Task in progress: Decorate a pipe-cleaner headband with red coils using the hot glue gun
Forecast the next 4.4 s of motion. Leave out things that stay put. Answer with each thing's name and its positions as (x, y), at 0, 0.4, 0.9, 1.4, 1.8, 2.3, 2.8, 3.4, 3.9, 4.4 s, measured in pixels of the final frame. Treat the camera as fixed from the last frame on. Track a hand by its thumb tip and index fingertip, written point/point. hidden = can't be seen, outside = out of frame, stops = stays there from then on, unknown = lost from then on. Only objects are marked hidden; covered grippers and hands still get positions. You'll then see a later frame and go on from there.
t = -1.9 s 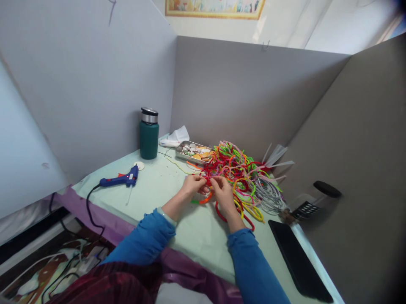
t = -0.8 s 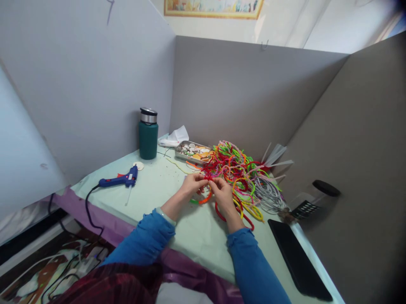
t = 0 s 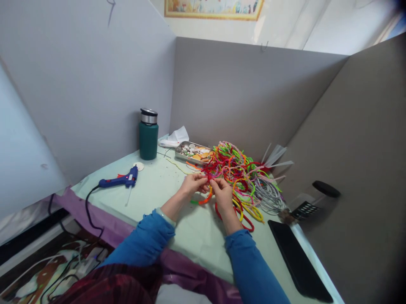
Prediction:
multicolored pipe-cleaner headband: (211, 189) (208, 187) (209, 187) (200, 176) (203, 173) (200, 169) stops
left hand: (210, 178)/(207, 180) (207, 184)/(206, 181) (212, 197)/(207, 196) (203, 170)/(201, 174) (203, 171)/(201, 171) (203, 169)/(199, 169) (205, 173)/(203, 171) (206, 173)/(203, 173) (208, 175)/(205, 175) (205, 171)/(203, 171)
right hand: (211, 180)/(211, 183) (209, 183)/(208, 184) (222, 179)/(222, 182) (210, 179)/(210, 181) (210, 177)/(210, 180) (207, 175)/(208, 176) (207, 175)/(209, 175) (207, 175)/(208, 175) (208, 176)/(209, 178) (204, 177)/(207, 174)

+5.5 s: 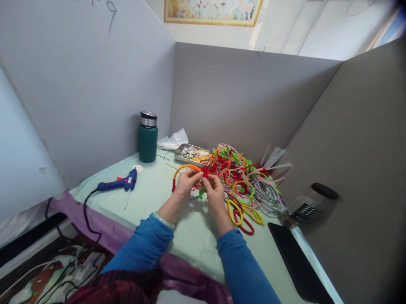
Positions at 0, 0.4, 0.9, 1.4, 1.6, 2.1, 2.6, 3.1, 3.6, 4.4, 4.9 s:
multicolored pipe-cleaner headband: (200, 171) (203, 173) (205, 177) (195, 172) (193, 169) (190, 174) (190, 175) (189, 177) (191, 179) stops
left hand: (204, 173)/(201, 175) (205, 173)/(205, 179) (208, 176)/(209, 175) (197, 165)/(195, 169) (195, 162)/(193, 166) (193, 167)/(191, 172) (196, 169)/(194, 172) (194, 172)/(192, 177) (197, 176)/(193, 180) (196, 177)/(193, 182) (194, 168)/(195, 183)
right hand: (204, 178)/(206, 178) (210, 176)/(211, 178) (210, 177)/(211, 177) (203, 172)/(204, 171) (201, 168)/(202, 169) (197, 175)/(197, 176) (200, 177)/(198, 177) (194, 176)/(194, 178) (197, 174)/(197, 180) stops

